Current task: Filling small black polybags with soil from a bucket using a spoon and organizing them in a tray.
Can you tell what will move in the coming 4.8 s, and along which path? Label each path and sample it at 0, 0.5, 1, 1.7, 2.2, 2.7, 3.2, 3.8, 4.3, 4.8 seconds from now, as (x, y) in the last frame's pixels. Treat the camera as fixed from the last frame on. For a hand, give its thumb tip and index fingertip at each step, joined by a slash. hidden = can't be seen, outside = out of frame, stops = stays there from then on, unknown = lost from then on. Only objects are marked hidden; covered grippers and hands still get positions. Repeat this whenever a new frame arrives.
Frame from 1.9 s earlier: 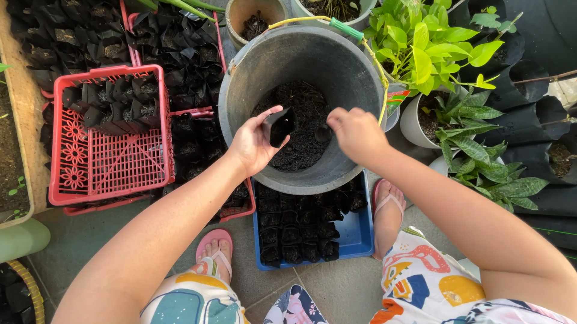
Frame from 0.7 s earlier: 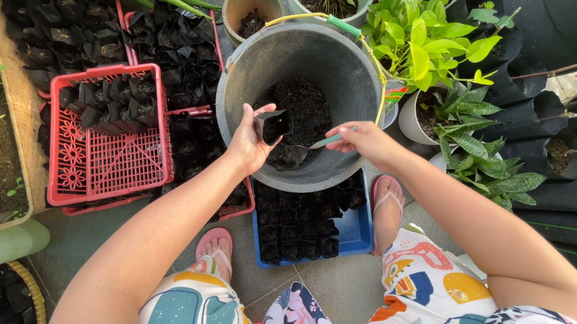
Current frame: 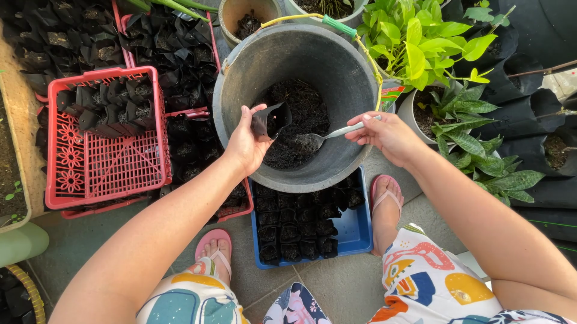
metal spoon: (335, 134) (339, 117) (301, 134) (299, 146) (313, 114) (303, 130) (295, 143) (315, 139) (345, 111) (305, 126)
small open black polybag: (271, 121) (274, 127) (277, 136) (277, 141) (268, 116) (271, 121) (272, 121) (271, 121) (274, 128) (278, 131)
left hand: (241, 104)/(265, 104) (248, 109)/(269, 106) (253, 108)/(284, 110) (255, 110)/(287, 118) (246, 111)/(266, 112) (249, 110)/(270, 102) (249, 110)/(270, 103) (247, 111)/(268, 102) (253, 113)/(270, 103) (258, 112)/(277, 103)
right hand: (365, 117)/(350, 121) (378, 91)/(359, 98) (325, 137)/(309, 138) (316, 159)/(306, 152) (325, 108)/(323, 110) (282, 136)/(282, 140) (313, 127)/(302, 133) (340, 119)/(327, 125) (388, 81)/(370, 92) (326, 130)/(316, 129)

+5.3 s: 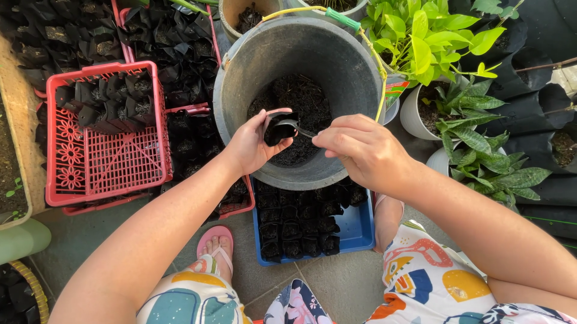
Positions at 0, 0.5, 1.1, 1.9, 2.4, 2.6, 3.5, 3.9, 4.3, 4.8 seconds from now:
metal spoon: (307, 134) (333, 98) (321, 121) (312, 139) (350, 118) (345, 113) (314, 143) (311, 139) (319, 110) (316, 124)
small open black polybag: (279, 129) (263, 115) (270, 127) (272, 123) (274, 123) (274, 124) (286, 137) (285, 136) (273, 126) (277, 132)
left hand: (263, 107)/(289, 106) (244, 100)/(268, 96) (253, 106)/(275, 104) (250, 108)/(268, 103) (251, 109)/(269, 103) (254, 109)/(274, 102) (274, 115)/(298, 117) (268, 112)/(292, 114) (260, 114)/(276, 108) (260, 115)/(278, 110)
right hand: (325, 144)/(316, 141) (368, 113)/(350, 105) (301, 130)/(301, 131) (333, 120)/(322, 126) (392, 90)/(374, 97) (388, 86)/(368, 93) (331, 158)/(327, 154) (327, 159)/(321, 152) (340, 103)/(330, 108) (289, 135)/(290, 143)

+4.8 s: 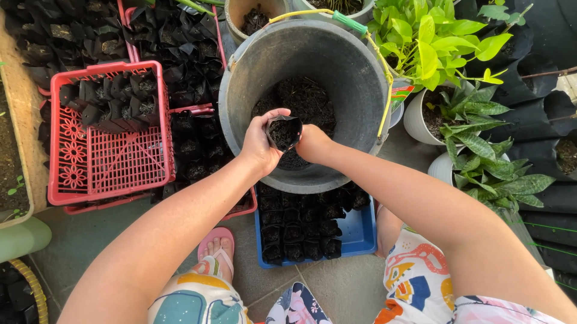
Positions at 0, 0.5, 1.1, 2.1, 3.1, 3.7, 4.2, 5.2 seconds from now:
metal spoon: (324, 126) (321, 137) (328, 130) (321, 153) (329, 132) (334, 132) (331, 134) (327, 135)
small open black polybag: (284, 132) (285, 126) (295, 135) (296, 139) (296, 131) (298, 139) stops
left hand: (268, 115)/(286, 110) (264, 113)/(281, 106) (278, 115)/(300, 114) (283, 119)/(305, 118) (282, 118)/(303, 117) (289, 122)/(311, 127) (296, 121)/(319, 122) (281, 113)/(304, 117)
right hand: (296, 136)/(296, 144) (344, 115)/(333, 122) (350, 134)/(341, 133) (328, 176)/(327, 166) (341, 134)/(338, 142) (362, 130)/(353, 130) (358, 126)/(351, 113) (354, 160)/(336, 154)

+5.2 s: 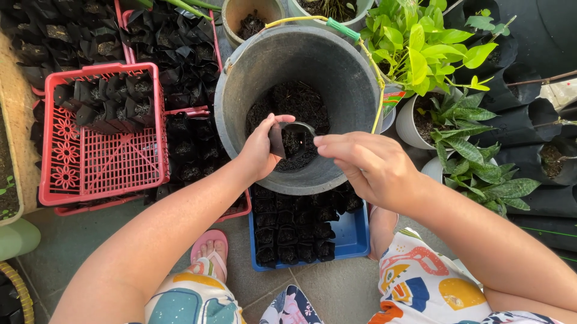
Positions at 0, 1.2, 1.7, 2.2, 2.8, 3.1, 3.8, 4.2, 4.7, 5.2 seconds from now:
metal spoon: (311, 131) (315, 136) (315, 131) (312, 140) (326, 113) (315, 128) (298, 151) (291, 161) stops
small open black polybag: (288, 141) (287, 126) (284, 129) (283, 135) (260, 113) (261, 109) (257, 110) (257, 107) (287, 120) (355, 178)
left hand: (269, 114)/(292, 118) (264, 108)/(291, 103) (266, 111)/(290, 107) (262, 111)/(291, 112) (227, 100)/(255, 103) (234, 101)/(253, 98) (241, 95)/(266, 95) (227, 103)/(247, 99) (259, 106)/(282, 100) (307, 128)/(319, 113)
right hand: (337, 153)/(320, 149) (339, 144)/(330, 147) (334, 166)/(325, 159) (344, 179)/(320, 165) (337, 127)/(332, 123) (325, 138)/(325, 138) (290, 154)/(289, 153) (289, 124)/(291, 122) (299, 137)/(299, 141) (373, 194)/(374, 194)

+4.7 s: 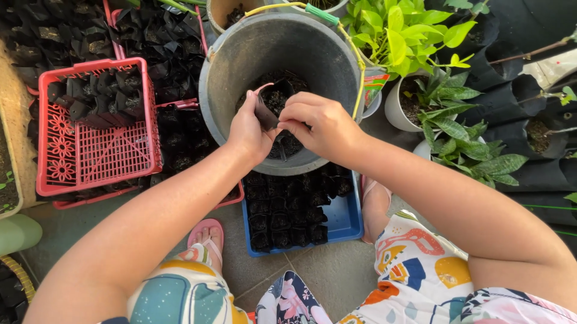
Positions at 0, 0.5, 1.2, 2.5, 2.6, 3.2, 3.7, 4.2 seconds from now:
small open black polybag: (273, 105) (342, 161) (340, 219) (336, 216) (336, 215) (338, 213) (333, 206) (338, 187)
left hand: (245, 93)/(268, 87) (292, 112)/(303, 96) (332, 225)/(335, 224) (328, 230)/(309, 222) (327, 229)/(310, 221) (330, 216)/(331, 219) (323, 200)/(321, 206) (328, 205)/(330, 209)
right hand: (281, 118)/(282, 122) (360, 176)/(361, 176) (359, 229)/(365, 232) (360, 224)/(362, 226) (361, 219)/(365, 226) (344, 219)/(351, 213) (341, 211)/(340, 203) (352, 201)/(346, 199)

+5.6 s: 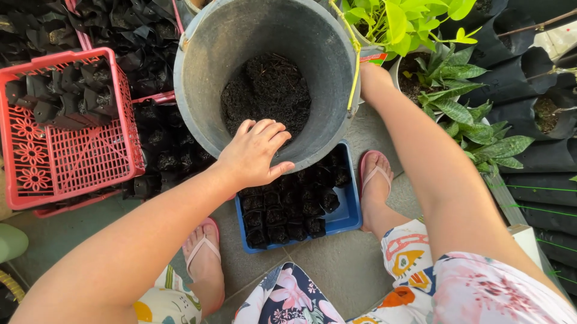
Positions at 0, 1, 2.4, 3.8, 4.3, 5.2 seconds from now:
stack of flat black polybags: hidden (346, 190) (301, 179) (306, 170) (305, 170) (305, 176)
left hand: (294, 165)/(286, 137) (327, 162)/(362, 173) (293, 173)/(317, 203) (290, 169)/(322, 170) (289, 168)/(320, 173) (290, 167)/(320, 188)
right hand: (358, 80)/(355, 79) (379, 171)/(362, 160) (309, 204)/(306, 213) (307, 212)/(316, 205) (305, 214)/(313, 203) (307, 208)/(306, 206)

